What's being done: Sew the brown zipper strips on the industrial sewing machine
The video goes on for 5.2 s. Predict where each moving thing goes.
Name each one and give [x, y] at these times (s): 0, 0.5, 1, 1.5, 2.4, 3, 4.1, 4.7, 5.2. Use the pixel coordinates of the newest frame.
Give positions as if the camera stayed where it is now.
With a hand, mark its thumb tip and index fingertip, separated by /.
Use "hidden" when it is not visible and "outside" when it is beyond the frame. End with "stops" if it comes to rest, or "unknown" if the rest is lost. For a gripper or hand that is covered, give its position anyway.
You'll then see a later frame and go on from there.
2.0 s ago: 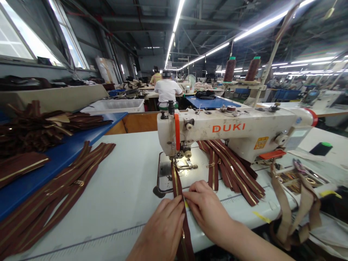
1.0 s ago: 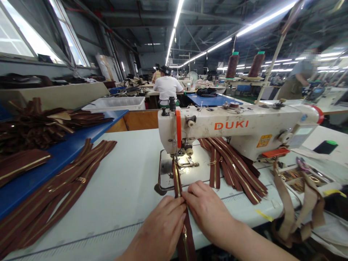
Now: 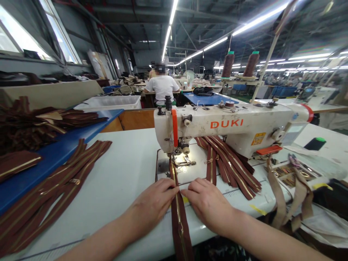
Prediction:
brown zipper strip with gold teeth: [178, 207] [178, 207] [178, 205] [177, 201] [173, 196] [166, 201] hidden hidden hidden
brown zipper strip with gold teeth: [212, 160] [212, 160] [212, 160] [212, 160] [212, 160] [212, 160] [212, 160] [212, 160] [211, 153]
left hand: [175, 196]/[182, 195] [175, 196]/[183, 195] [172, 196]/[182, 193] [171, 190]/[181, 188] [169, 180]/[176, 173] [163, 188]/[172, 180] unknown
right hand: [188, 200]/[182, 197] [186, 203]/[182, 200] [185, 203]/[181, 199] [184, 195]/[181, 193] [180, 173]/[177, 173] [185, 171]/[180, 172] [189, 170]/[182, 174] [201, 173]/[198, 172] [212, 168]/[207, 161]

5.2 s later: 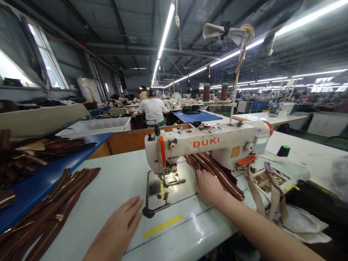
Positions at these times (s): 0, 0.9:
brown zipper strip with gold teeth: [198, 170] [217, 210]
left hand: [140, 214]/[143, 202] [162, 242]/[168, 225]
right hand: [202, 184]/[197, 178] [216, 226]/[214, 206]

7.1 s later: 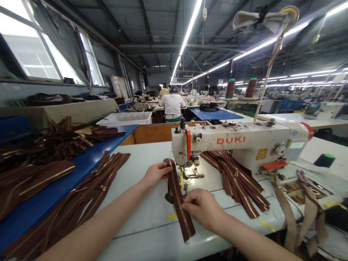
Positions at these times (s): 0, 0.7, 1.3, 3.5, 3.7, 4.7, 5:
brown zipper strip with gold teeth: [177, 197] [180, 184] stops
left hand: [175, 166]/[174, 168] [180, 188]/[183, 177] [181, 186]/[184, 176] [182, 187]/[184, 181] stops
right hand: [184, 205]/[185, 212] [186, 192]/[186, 194] [186, 186]/[184, 188] [182, 171]/[181, 168] [181, 170]/[180, 168] stops

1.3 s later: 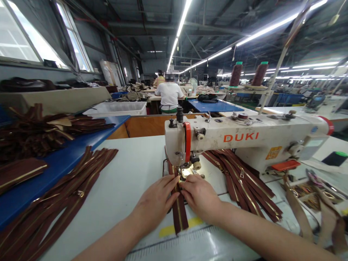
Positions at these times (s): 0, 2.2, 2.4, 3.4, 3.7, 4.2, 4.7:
left hand: [177, 192]/[180, 179] [179, 192]/[181, 183] [179, 192]/[181, 183] [179, 192]/[182, 184] [179, 194]/[182, 185] [183, 194]/[185, 185] [183, 192]/[184, 183]
right hand: [184, 191]/[181, 192] [179, 172]/[178, 169] [177, 171]/[176, 167] [174, 169]/[174, 168] [176, 169]/[174, 170] [179, 168]/[177, 166] [179, 167]/[177, 165]

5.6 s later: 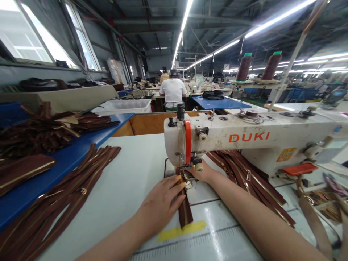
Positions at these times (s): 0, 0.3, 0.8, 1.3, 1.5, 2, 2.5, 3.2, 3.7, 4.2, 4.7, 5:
brown zipper strip with gold teeth: [182, 186] [180, 183] [180, 183] [180, 183] [181, 185] [182, 184] [182, 183] [182, 183] [182, 183] [181, 183] [181, 191] [182, 193]
left hand: [182, 194]/[186, 185] [183, 207]/[191, 202] [188, 221]/[195, 214] [185, 203]/[190, 195] [184, 195]/[187, 185] [184, 191]/[188, 184] [185, 192]/[188, 185] [186, 192]/[188, 185] [185, 192]/[188, 185] [185, 201]/[185, 187] [186, 235]/[194, 225] [187, 239]/[195, 228]

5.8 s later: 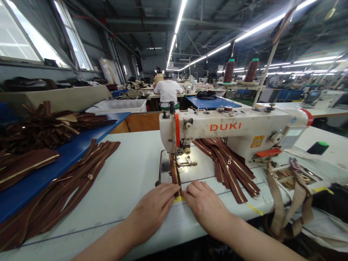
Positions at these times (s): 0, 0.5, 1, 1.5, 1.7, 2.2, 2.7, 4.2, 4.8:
brown zipper strip with gold teeth: [175, 171] [175, 171] [174, 168] [174, 168] [173, 168] [173, 163] [173, 162] [171, 158] [157, 165]
left hand: [173, 198]/[183, 190] [175, 200]/[186, 195] [174, 201]/[185, 195] [174, 202]/[185, 194] [174, 201]/[185, 194] [175, 186]/[182, 181] [175, 182]/[181, 177] [171, 169]/[175, 164] [152, 206]/[162, 193]
right hand: [187, 202]/[183, 200] [188, 203]/[183, 201] [181, 175]/[179, 175] [179, 180]/[182, 183] [179, 181]/[181, 183] [178, 173]/[180, 175] [179, 174]/[179, 175] [179, 169]/[180, 174] [180, 172]/[177, 175]

